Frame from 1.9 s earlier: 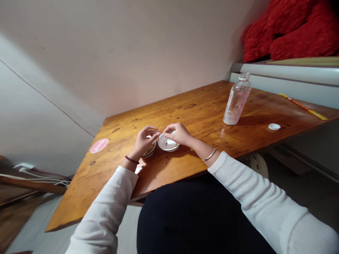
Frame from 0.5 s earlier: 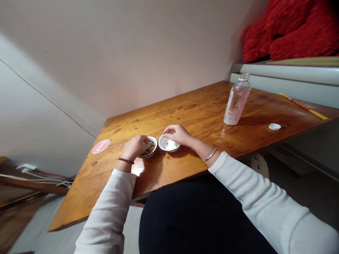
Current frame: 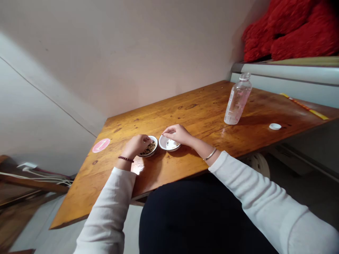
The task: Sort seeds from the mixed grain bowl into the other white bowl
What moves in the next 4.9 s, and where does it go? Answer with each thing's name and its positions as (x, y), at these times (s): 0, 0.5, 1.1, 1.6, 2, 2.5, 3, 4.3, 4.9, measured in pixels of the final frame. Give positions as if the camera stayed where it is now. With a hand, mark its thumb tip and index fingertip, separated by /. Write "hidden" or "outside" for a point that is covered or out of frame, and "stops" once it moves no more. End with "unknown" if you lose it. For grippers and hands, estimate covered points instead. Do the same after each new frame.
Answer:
small seed: hidden hidden hidden (157, 133) (160, 134) (162, 135) (164, 136) hidden hidden
left hand: (153, 141)/(150, 143) (154, 145)/(153, 145) (154, 145)/(154, 146) (158, 135)/(157, 135) (162, 134)/(159, 131) (163, 136)/(161, 135) (162, 136)/(163, 136) (154, 145)/(153, 143) (154, 143)/(152, 146)

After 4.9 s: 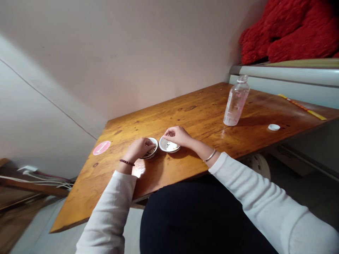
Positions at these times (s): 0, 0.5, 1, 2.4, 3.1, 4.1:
left hand: (155, 145)/(152, 147) (162, 138)/(161, 137) (163, 138)/(162, 138) (164, 139)/(161, 137) (163, 139)/(161, 136) (163, 138)/(163, 138)

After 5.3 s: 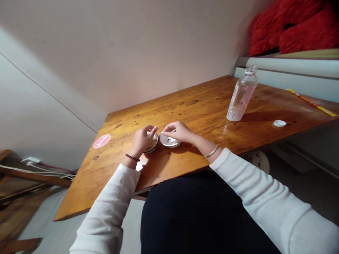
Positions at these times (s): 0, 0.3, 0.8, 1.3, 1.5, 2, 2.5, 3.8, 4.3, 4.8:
left hand: (158, 129)/(156, 132) (153, 134)/(149, 138) (154, 140)/(151, 141) (153, 141)/(151, 142) (152, 141)/(151, 142) (149, 142)/(150, 144) (149, 140)/(145, 140) (146, 140)/(146, 141) (146, 137)/(147, 137) (149, 138)/(151, 137)
right hand: (163, 134)/(163, 134) (164, 133)/(164, 133) (164, 133)/(165, 133) (168, 127)/(169, 128) (166, 129)/(168, 130) (164, 130)/(167, 132) (164, 131)/(167, 132) (159, 136)/(161, 136) stops

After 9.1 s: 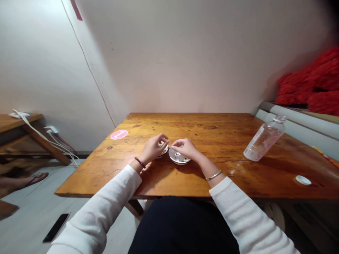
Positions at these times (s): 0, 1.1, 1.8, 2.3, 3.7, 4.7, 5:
left hand: (168, 143)/(167, 140) (160, 145)/(159, 144) (159, 152)/(157, 148) (160, 149)/(161, 148) (167, 147)/(168, 147) stops

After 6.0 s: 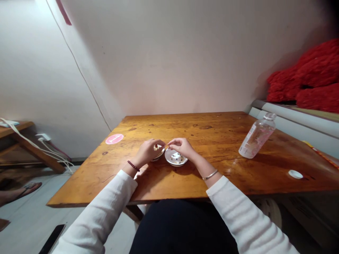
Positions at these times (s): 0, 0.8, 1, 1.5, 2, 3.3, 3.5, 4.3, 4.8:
left hand: (163, 148)/(165, 146) (163, 148)/(164, 147) (164, 148)/(164, 145) (164, 149)/(164, 146) (164, 149)/(165, 146) (165, 146)/(164, 143) (158, 143)/(157, 141) (159, 151)/(158, 150) (159, 150)/(161, 149)

